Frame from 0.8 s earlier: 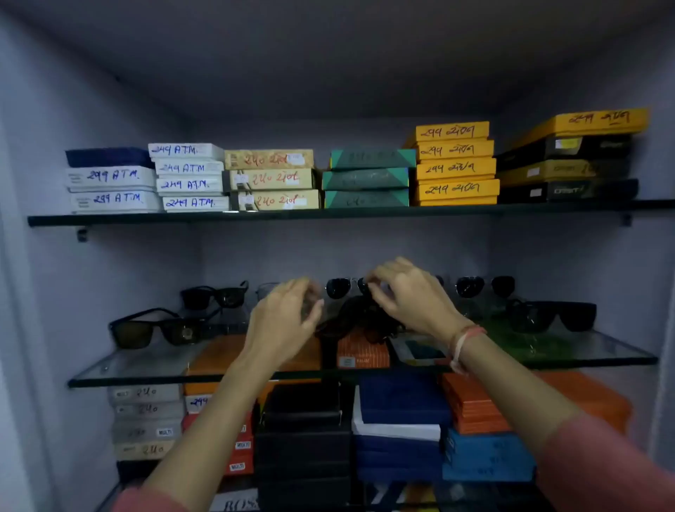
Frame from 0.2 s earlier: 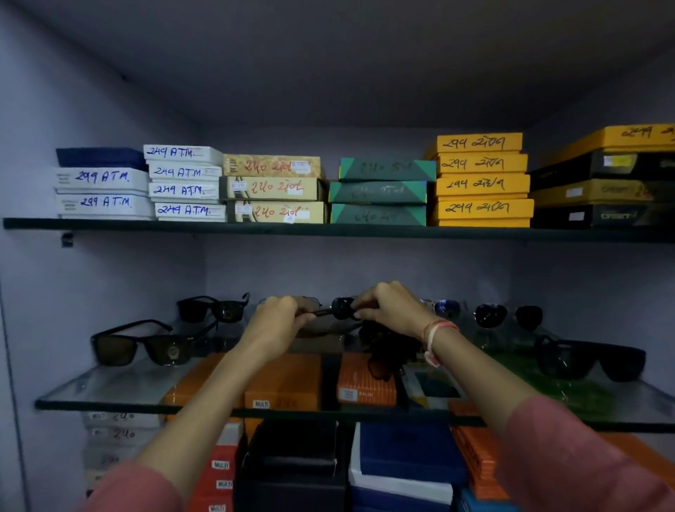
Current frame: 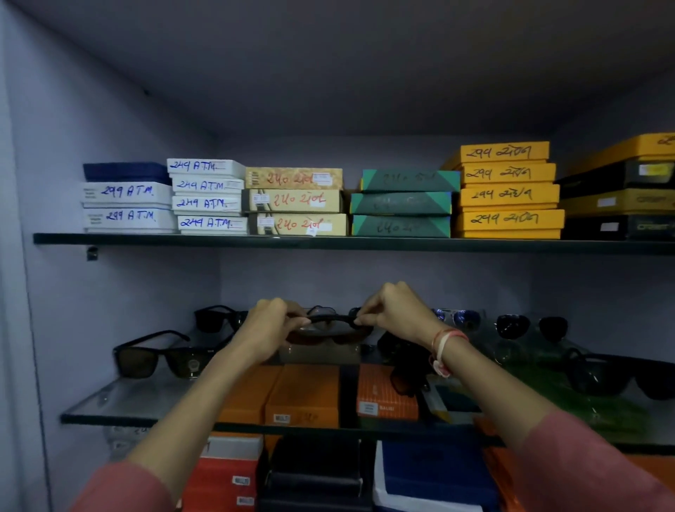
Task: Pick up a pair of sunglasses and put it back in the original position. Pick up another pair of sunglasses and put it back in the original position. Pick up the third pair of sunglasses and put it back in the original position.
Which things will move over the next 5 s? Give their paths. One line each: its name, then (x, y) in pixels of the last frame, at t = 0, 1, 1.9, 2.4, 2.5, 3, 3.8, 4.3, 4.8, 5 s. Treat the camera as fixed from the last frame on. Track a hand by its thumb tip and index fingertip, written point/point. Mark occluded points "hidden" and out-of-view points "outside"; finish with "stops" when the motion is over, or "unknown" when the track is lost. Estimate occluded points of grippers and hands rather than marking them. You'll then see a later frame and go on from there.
brown-tinted rectangular sunglasses: (329, 329) (281, 358) stops
dark thin-framed sunglasses: (409, 375) (409, 375) (409, 375) (409, 375) (409, 375) (395, 386) (399, 333) (395, 358) stops
black thick-framed sunglasses: (401, 348) (401, 348) (401, 348) (435, 348) (446, 350) (464, 359) stops
left hand: (306, 319)/(305, 315) (252, 340)/(228, 338) (386, 330)/(382, 327) (408, 345)/(391, 350) (406, 350)/(388, 351) (400, 366)/(378, 363) (372, 323)/(362, 324) (362, 342)/(352, 336) (369, 329)/(349, 324) (380, 325)/(357, 316)
right hand: (357, 321)/(359, 317) (324, 335)/(330, 335) (420, 347)/(447, 343) (433, 354)/(450, 343) (446, 355)/(462, 342) (406, 367)/(428, 376) (431, 306)/(431, 301) (424, 340)/(438, 339) (448, 324)/(467, 330) (451, 354)/(474, 347)

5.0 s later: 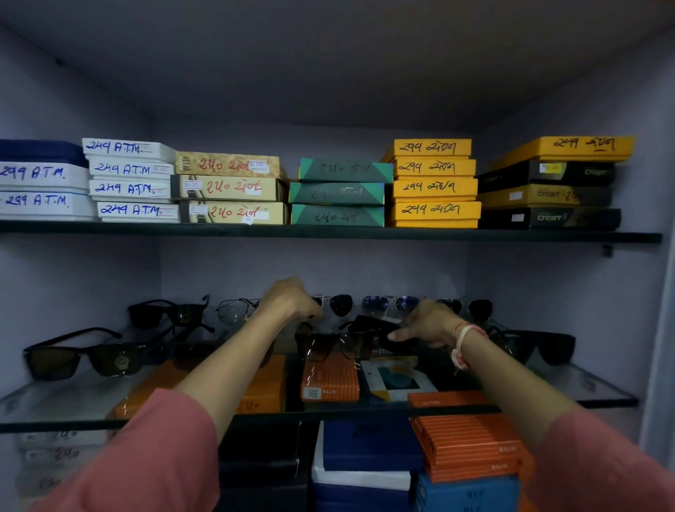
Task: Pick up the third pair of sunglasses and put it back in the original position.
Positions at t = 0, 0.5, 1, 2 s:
black thick-framed sunglasses: (384, 334) (405, 298) (440, 293) (476, 339)
left hand: (323, 313)/(300, 305) (365, 279)/(348, 275) (368, 278)/(363, 284) (390, 323)/(379, 321)
right hand: (389, 337)/(411, 330) (413, 298)/(418, 291) (428, 268)/(432, 274) (459, 320)/(471, 302)

